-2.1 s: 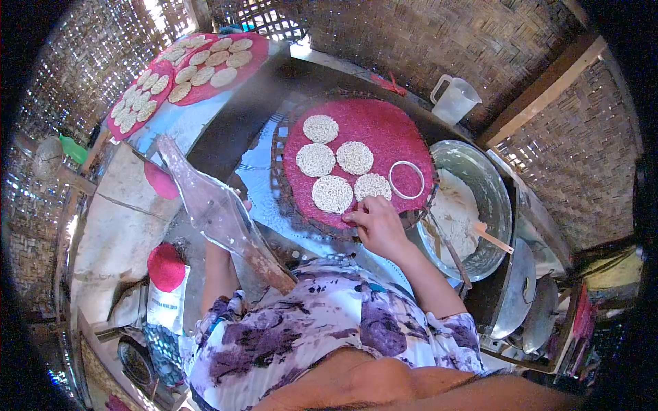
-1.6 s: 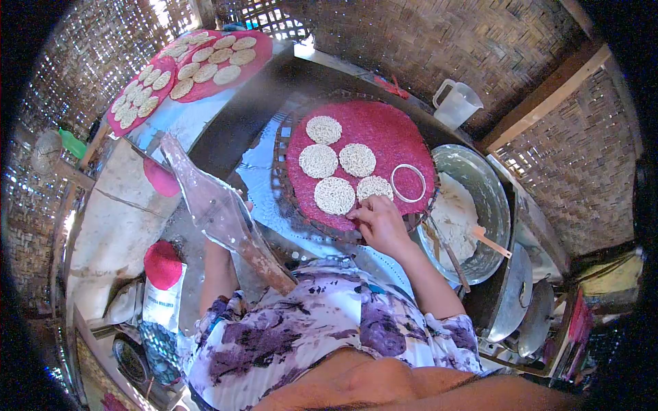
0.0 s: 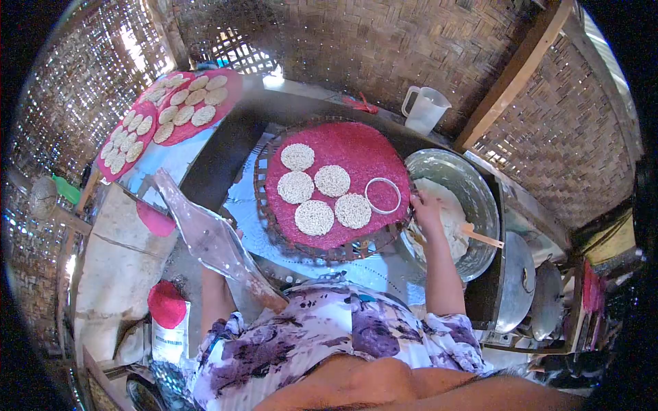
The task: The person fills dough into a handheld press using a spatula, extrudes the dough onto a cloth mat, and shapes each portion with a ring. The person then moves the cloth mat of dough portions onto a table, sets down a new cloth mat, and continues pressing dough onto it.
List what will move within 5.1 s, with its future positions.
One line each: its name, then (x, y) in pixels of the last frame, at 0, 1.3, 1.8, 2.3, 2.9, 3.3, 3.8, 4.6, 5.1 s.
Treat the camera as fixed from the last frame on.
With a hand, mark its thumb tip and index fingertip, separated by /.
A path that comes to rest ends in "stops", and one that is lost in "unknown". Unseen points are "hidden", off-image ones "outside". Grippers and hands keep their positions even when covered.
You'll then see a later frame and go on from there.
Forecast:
metal dough press barrel with handles: (209, 241) (279, 238) (429, 275) (438, 231) (282, 214) (251, 220) (221, 220) (202, 220) (184, 231)
press plunger with white piston: (214, 236) (288, 222) (442, 316) (535, 238) (393, 192) (332, 190) (294, 203) (256, 203) (242, 209)
wooden-handled metal spatula: (417, 236) (417, 236) (417, 236) (417, 236) (417, 236) (463, 281) (492, 253) (521, 232) (468, 229)
pink cloth mat with five dough rounds: (337, 183) (344, 197) (337, 197) stops
round woven bamboo tray: (332, 191) (337, 204) stops
left hand: (201, 233)/(217, 221) (303, 239)/(294, 225) (413, 269)/(411, 261) (438, 243)/(450, 215) (304, 194)/(314, 180) (255, 204)/(269, 196) (219, 210)/(239, 206) (192, 210)/(213, 204) (186, 219)/(194, 214)
right hand: (412, 197)/(413, 194) (379, 277)/(381, 250) (431, 304)/(440, 299) (563, 270)/(567, 271) (439, 246)/(445, 235) (434, 254)/(439, 240) (462, 242)/(460, 232) (467, 231)/(465, 231) (424, 230)/(424, 228)

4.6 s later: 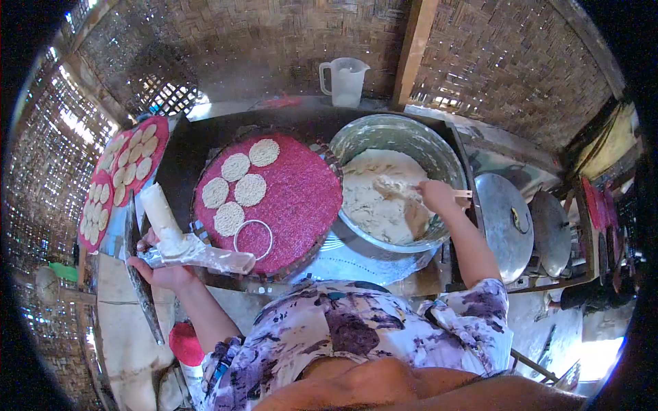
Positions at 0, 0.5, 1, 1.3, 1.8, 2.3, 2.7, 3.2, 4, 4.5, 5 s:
metal dough press barrel with handles: (138, 265) (128, 278) (117, 298) (137, 284) (200, 268) (183, 266) (204, 254) (173, 264) (202, 252) (202, 233) (204, 194)
press plunger with white piston: (175, 238) (165, 247) (169, 275) (194, 289) (203, 319) (199, 297) (216, 306) (211, 297) (211, 305) (202, 266) (238, 228)
wooden-handled metal spatula: (419, 189) (377, 200) (395, 215) (371, 197) (170, 269) (159, 299) (174, 299) (186, 236) (180, 289) (171, 229) (239, 231)
left hand: (129, 260)/(142, 250) (126, 268)/(131, 263) (123, 295)/(122, 286) (162, 286)/(145, 264) (200, 272)/(187, 250) (180, 259)/(176, 250) (201, 258)/(192, 247) (174, 250)/(190, 237) (201, 260)/(189, 243) (186, 221)/(179, 201) (191, 176)/(199, 161)
right hand: (423, 191)/(423, 191) (378, 203)/(379, 202) (399, 214)/(400, 211) (397, 205)/(389, 206) (224, 227)/(204, 211) (216, 242)/(189, 238) (214, 260)/(198, 259) (235, 205)/(225, 196) (212, 258)/(196, 255) (239, 219)/(236, 207) (280, 207)/(281, 197)

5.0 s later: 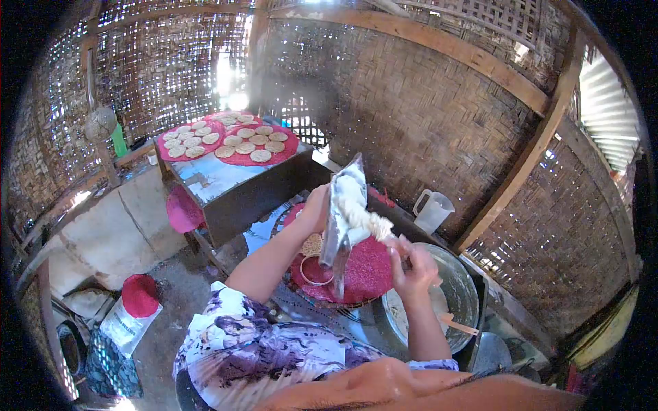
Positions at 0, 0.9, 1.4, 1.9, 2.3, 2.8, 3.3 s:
metal dough press barrel with handles: (343, 211) (312, 187) (320, 234) (316, 229) (312, 228) (323, 252) (321, 255)
press plunger with white piston: (345, 247) (361, 242) (386, 241) (337, 226) (335, 227) (356, 232) (344, 241)
left hand: (348, 194)/(355, 191) (337, 208)/(344, 191) (326, 259)/(340, 231) (325, 253)/(326, 236) (327, 250)/(326, 234) (288, 201)/(317, 157) (283, 191)/(305, 194)
right hand: (394, 249)/(400, 244) (433, 289)/(434, 276) (405, 251)/(378, 241) (337, 264)/(343, 219) (334, 257)/(345, 217) (391, 253)/(356, 286) (373, 247)/(357, 275)

